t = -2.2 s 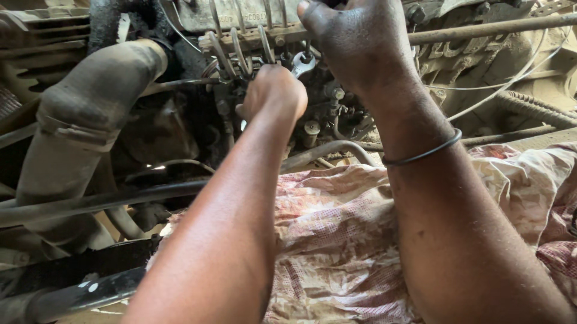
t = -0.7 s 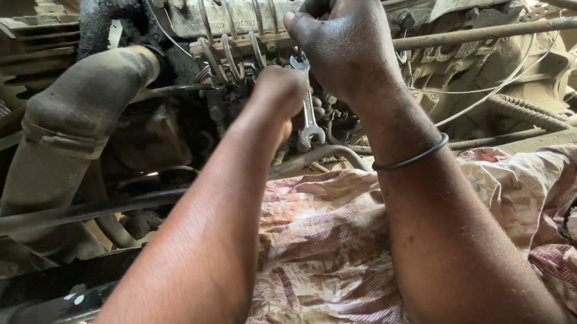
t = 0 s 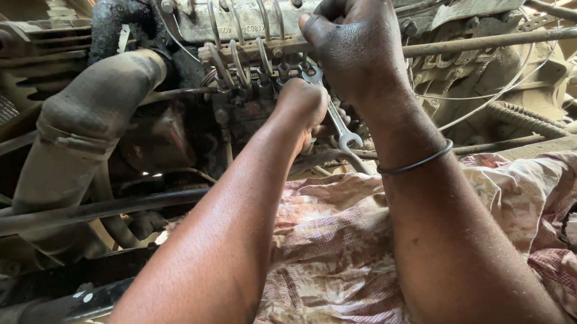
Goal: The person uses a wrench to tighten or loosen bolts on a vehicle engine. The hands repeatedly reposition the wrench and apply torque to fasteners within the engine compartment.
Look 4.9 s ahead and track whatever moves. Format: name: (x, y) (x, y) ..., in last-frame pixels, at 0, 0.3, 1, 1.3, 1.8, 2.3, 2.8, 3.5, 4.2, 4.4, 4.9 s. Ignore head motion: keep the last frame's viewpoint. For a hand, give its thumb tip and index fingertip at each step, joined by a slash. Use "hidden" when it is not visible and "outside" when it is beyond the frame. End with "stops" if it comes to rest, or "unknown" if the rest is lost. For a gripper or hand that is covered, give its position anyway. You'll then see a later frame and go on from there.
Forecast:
silver open-ended wrench: (332, 108) (330, 104) (296, 81) (298, 78) (297, 81) (297, 86) (303, 105) (331, 106) (323, 105) (294, 101) (287, 85)
left hand: (324, 90)/(331, 93) (319, 87)/(327, 88) (283, 87)/(275, 93) (288, 74)/(273, 96) (299, 81)/(275, 97) (290, 103)/(284, 102) (313, 96)/(318, 105) (327, 94)/(333, 97) (316, 96)/(329, 99) (292, 98)/(294, 104) (281, 99)/(271, 94)

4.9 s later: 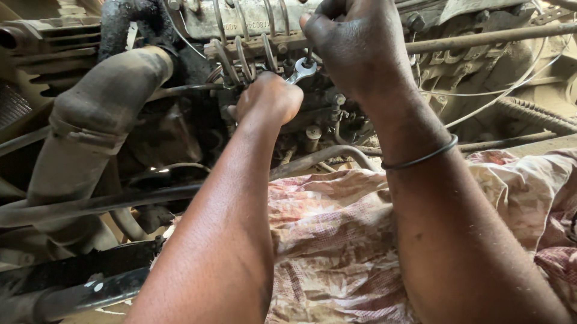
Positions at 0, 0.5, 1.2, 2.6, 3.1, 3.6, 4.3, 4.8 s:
silver open-ended wrench: (292, 80) (292, 80) (304, 108) (353, 60) (345, 54) (341, 57) (349, 60) (348, 58)
left hand: (286, 94)/(276, 89) (282, 104)/(276, 100) (321, 108)/(309, 108) (319, 94)/(300, 94) (325, 96)/(301, 98) (323, 99)/(300, 96) (299, 104)/(297, 99) (299, 106)/(298, 98)
right hand: (306, 17)/(322, 36) (301, 43)/(317, 40) (344, 87)/(349, 89) (369, 54)/(376, 46) (370, 46)/(373, 43) (370, 55)/(377, 51) (367, 64)/(366, 53) (365, 70)/(373, 56)

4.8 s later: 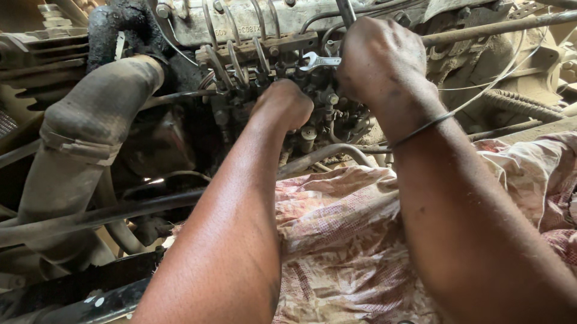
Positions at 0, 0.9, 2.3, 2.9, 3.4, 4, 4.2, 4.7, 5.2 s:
silver open-ended wrench: (336, 61) (336, 61) (289, 93) (266, 92) (305, 69) (337, 41) stops
left hand: (292, 110)/(290, 103) (292, 110)/(293, 108) (284, 76)/(292, 86) (286, 107)/(290, 107) (319, 106)/(301, 120) (325, 108)/(304, 124) (325, 110)/(305, 125) (327, 113)/(304, 126) (329, 109)/(306, 120)
right hand: (354, 72)/(360, 57) (357, 71)/(361, 59) (296, 110)/(284, 90) (258, 117)/(251, 97) (292, 55)/(304, 57) outside/(365, 26) outside/(369, 24) (377, 8)/(366, 22) (377, 8)/(363, 18)

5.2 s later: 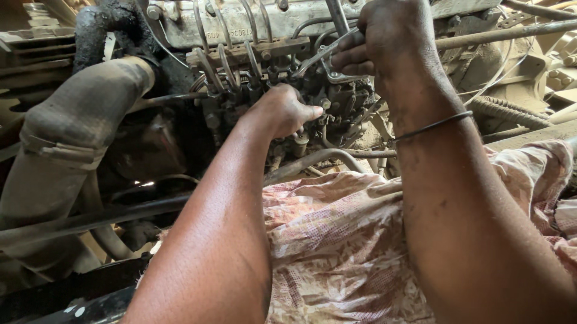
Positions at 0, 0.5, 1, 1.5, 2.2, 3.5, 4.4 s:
silver open-ended wrench: (332, 48) (323, 51) (324, 51) (320, 54) hidden (330, 45) (335, 43)
left hand: (322, 111)/(299, 122) (323, 105)/(299, 117) (319, 100)/(296, 108) (321, 113)/(295, 125) (332, 104)/(321, 105) (324, 126)/(298, 128) (325, 127)/(301, 130)
right hand: (370, 13)/(355, 23) (361, 11)/(341, 25) (363, 11)/(342, 28) (332, 31)/(346, 33) (251, 100)/(262, 86) (351, 28)/(351, 18) (347, 7)/(352, 20)

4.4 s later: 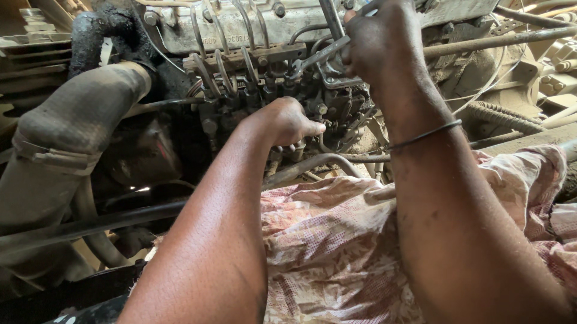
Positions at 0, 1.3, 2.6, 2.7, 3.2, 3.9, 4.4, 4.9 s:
left hand: (323, 131)/(299, 133) (316, 77)/(316, 82) (322, 137)/(300, 136) (322, 136)/(300, 136) (323, 136)/(301, 137) (324, 136)/(301, 131) (324, 133)/(300, 131) (323, 136)/(302, 136)
right hand: (345, 12)/(350, 25) (242, 94)/(252, 63) (351, 23)/(347, 25) (353, 23)/(348, 25) (355, 18)/(364, 14) (352, 29)/(348, 27) (355, 21)/(354, 27) (339, 28)/(344, 35)

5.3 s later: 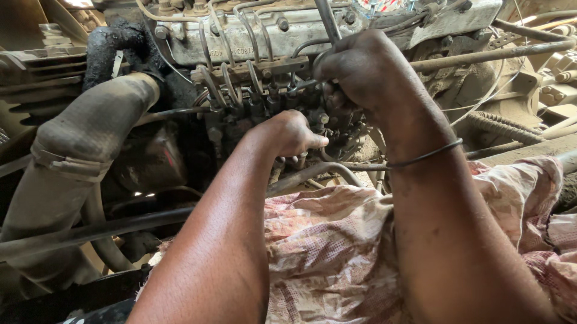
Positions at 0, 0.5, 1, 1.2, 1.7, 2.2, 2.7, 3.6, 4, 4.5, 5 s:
silver open-ended wrench: (314, 83) hidden hidden hidden (312, 87) (328, 79) (320, 85) (313, 105) (313, 113) stops
left hand: (326, 144)/(303, 139) (329, 143)/(316, 128) (324, 134)/(321, 125) (314, 121)/(319, 123) (325, 147)/(303, 146) (322, 140)/(298, 146) (305, 111)/(298, 130) (302, 102)/(312, 110) (290, 97)/(302, 104) (294, 92)/(304, 107) (295, 97)/(290, 109)
right hand: (319, 66)/(314, 75) (267, 97)/(288, 104) (248, 91)/(287, 102) (243, 92)/(281, 105) (316, 64)/(316, 87) (342, 74)/(338, 73) (336, 81)/(324, 71) (320, 120)/(332, 111) (320, 139)/(322, 124) (321, 135)/(330, 127) (325, 113)/(324, 122)

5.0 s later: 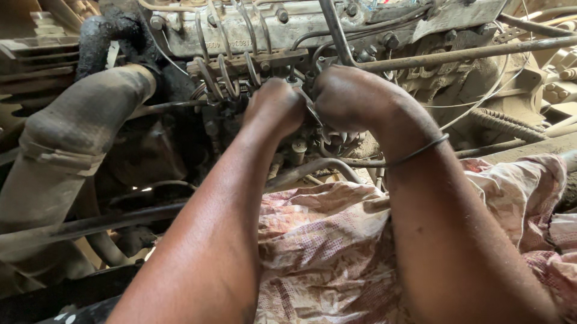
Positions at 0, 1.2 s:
left hand: (296, 91)/(290, 103) (365, 125)/(363, 127)

